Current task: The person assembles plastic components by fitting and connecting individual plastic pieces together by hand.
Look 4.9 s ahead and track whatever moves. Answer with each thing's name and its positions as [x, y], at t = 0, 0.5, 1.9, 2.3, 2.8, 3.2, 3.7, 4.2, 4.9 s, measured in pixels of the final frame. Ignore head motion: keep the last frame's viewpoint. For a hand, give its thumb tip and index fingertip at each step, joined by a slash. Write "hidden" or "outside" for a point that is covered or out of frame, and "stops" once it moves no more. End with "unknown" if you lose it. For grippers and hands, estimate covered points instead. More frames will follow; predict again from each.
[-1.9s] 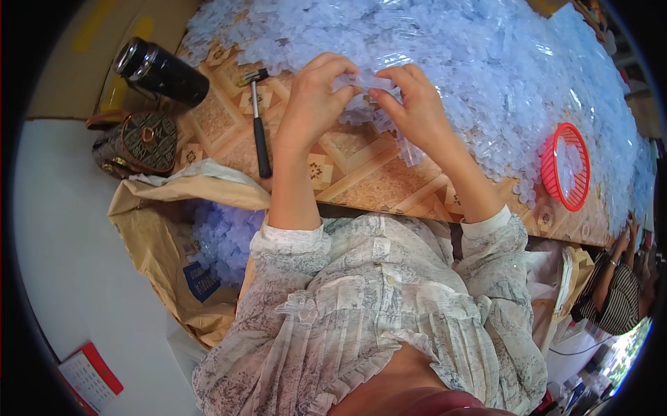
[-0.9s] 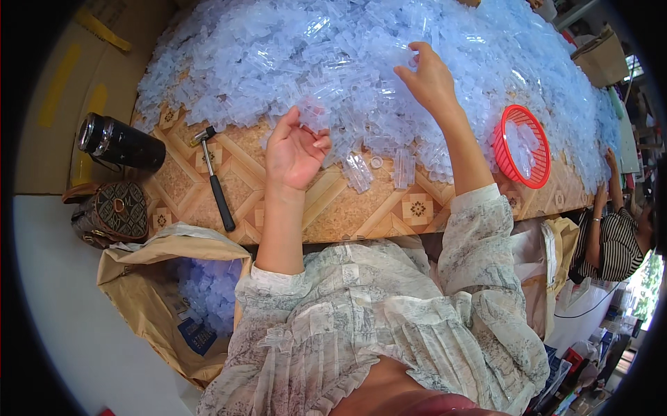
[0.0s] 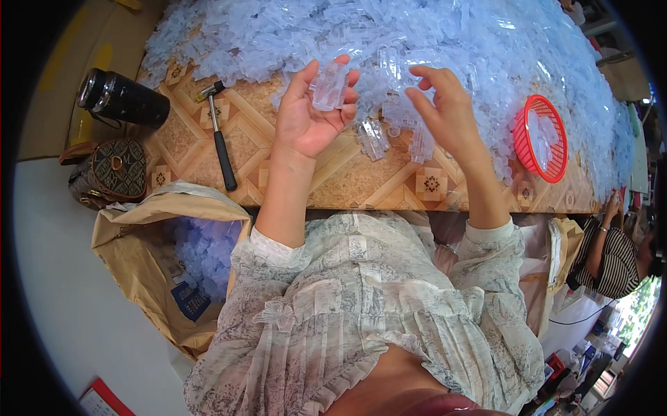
clear ribbed plastic piece: [329, 86] [335, 79] [335, 86] [327, 88] [355, 80] [359, 78] [366, 78] [385, 86] [386, 84]
clear ribbed plastic piece: hidden hidden hidden hidden [398, 29] [397, 37] [396, 82] [418, 77] [404, 91]
left hand: [311, 66]/[344, 60] [311, 65]/[329, 53] [319, 73]/[335, 61] [309, 71]/[326, 62] [341, 63]/[354, 54] [340, 63]/[352, 53] [347, 66]/[354, 51] [377, 70]/[377, 52] [376, 77]/[376, 54]
right hand: [413, 92]/[416, 72] [409, 72]/[416, 67] [353, 18]/[355, 8] [361, 18]/[364, 13] [417, 32]/[411, 22] [414, 46]/[414, 31] [389, 95]/[395, 65] [417, 89]/[431, 83] [394, 109]/[414, 76]

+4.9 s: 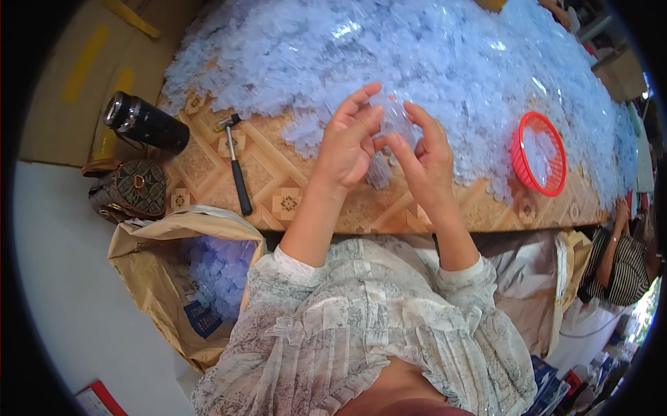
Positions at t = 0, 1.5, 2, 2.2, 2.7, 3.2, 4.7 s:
clear ribbed plastic piece: [401, 123] [414, 116] [414, 117] [428, 112] [421, 117] [416, 114] hidden
clear ribbed plastic piece: hidden [366, 56] [385, 108] [369, 105] [394, 122] [392, 121] [357, 117]
left hand: [375, 111]/[376, 89] [363, 56]/[365, 42] [383, 107]/[379, 84] [371, 111]/[364, 86] [400, 132]/[387, 111] [383, 119]/[382, 106] [344, 112]/[343, 91]
right hand: [393, 139]/[410, 108] [427, 129]/[431, 113] [406, 128]/[426, 104] [427, 127]/[444, 107] [407, 129]/[432, 107] [408, 131]/[430, 108] [404, 90]/[412, 68]

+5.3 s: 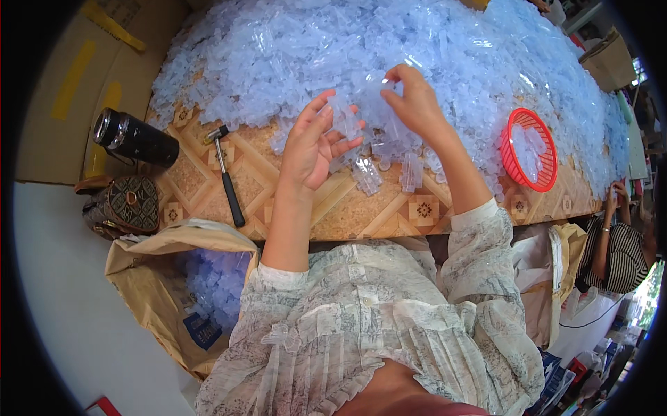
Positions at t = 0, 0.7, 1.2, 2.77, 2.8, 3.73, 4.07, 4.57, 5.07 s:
clear ribbed plastic piece: [345, 118] [347, 125] [335, 128] [316, 99] [310, 90] [369, 127] [377, 140] [359, 145] [371, 148]
small round clear plastic cap: hidden hidden hidden hidden hidden [446, 138] [457, 153] [460, 168] [459, 170]
left hand: [327, 110]/[331, 96] [335, 113]/[342, 103] [319, 116]/[326, 104] [344, 91]/[317, 76] [338, 82]/[309, 72] [363, 108]/[362, 94] [373, 121]/[377, 106] [354, 123]/[362, 108] [364, 125]/[372, 115]
right hand: [386, 93]/[389, 78] [409, 96]/[389, 85] [343, 71]/[329, 47] [405, 95]/[392, 93] [407, 92]/[394, 90] [451, 147]/[447, 123] [462, 159]/[454, 142] [469, 169]/[459, 156] [467, 171]/[460, 155]

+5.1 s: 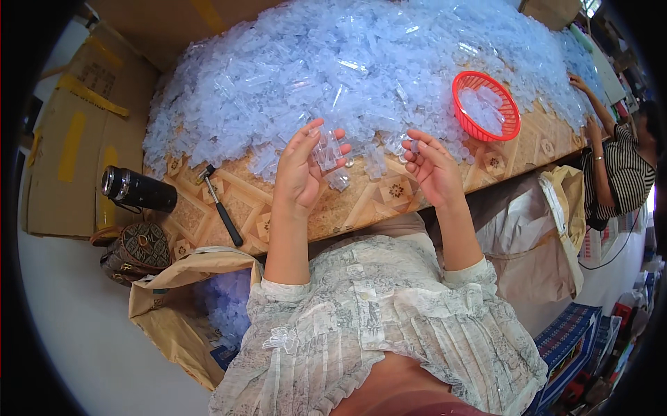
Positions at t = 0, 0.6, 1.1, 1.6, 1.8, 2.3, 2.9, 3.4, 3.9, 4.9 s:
clear ribbed plastic piece: [327, 150] [315, 149] [304, 131] [312, 127] [300, 128] [297, 124] [304, 115] [314, 109] [309, 115] [302, 121]
small round clear plastic cap: [414, 146] [411, 146] [398, 143] [382, 138] hidden hidden hidden hidden hidden hidden
clear plastic shell piece: hidden hidden hidden hidden hidden hidden [300, 78] [360, 74] [355, 64] [331, 110]
left hand: [314, 132]/[322, 122] [301, 134]/[308, 123] [288, 116]/[297, 110] [291, 114]/[308, 108] [278, 115]/[292, 107] [275, 112]/[291, 104] [281, 103]/[296, 96] [293, 101]/[304, 92] [288, 107]/[297, 99] [280, 112]/[292, 102]
right hand: [421, 143]/[411, 132] [412, 145]/[406, 134] [397, 141]/[391, 134] [390, 127]/[378, 126] [368, 118]/[356, 124] [298, 66]/[288, 55] [301, 84]/[305, 67] [347, 83]/[366, 62] [339, 75]/[361, 57] [330, 122]/[332, 92]

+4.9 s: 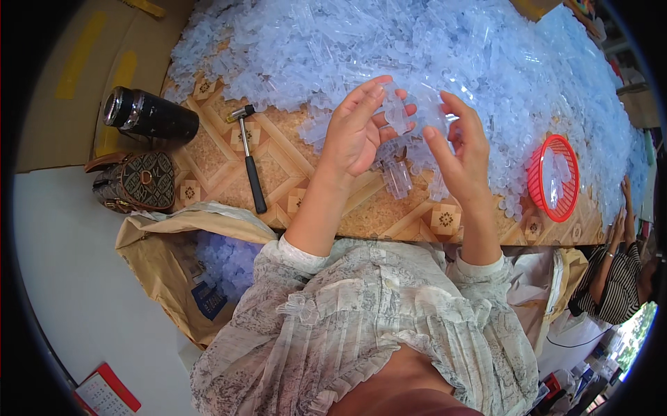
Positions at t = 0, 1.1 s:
clear plastic shell piece: [435, 118] [421, 114]
left hand: [374, 88]/[389, 79] [377, 89]/[404, 95]
right hand: [427, 131]/[444, 97] [433, 131]/[419, 94]

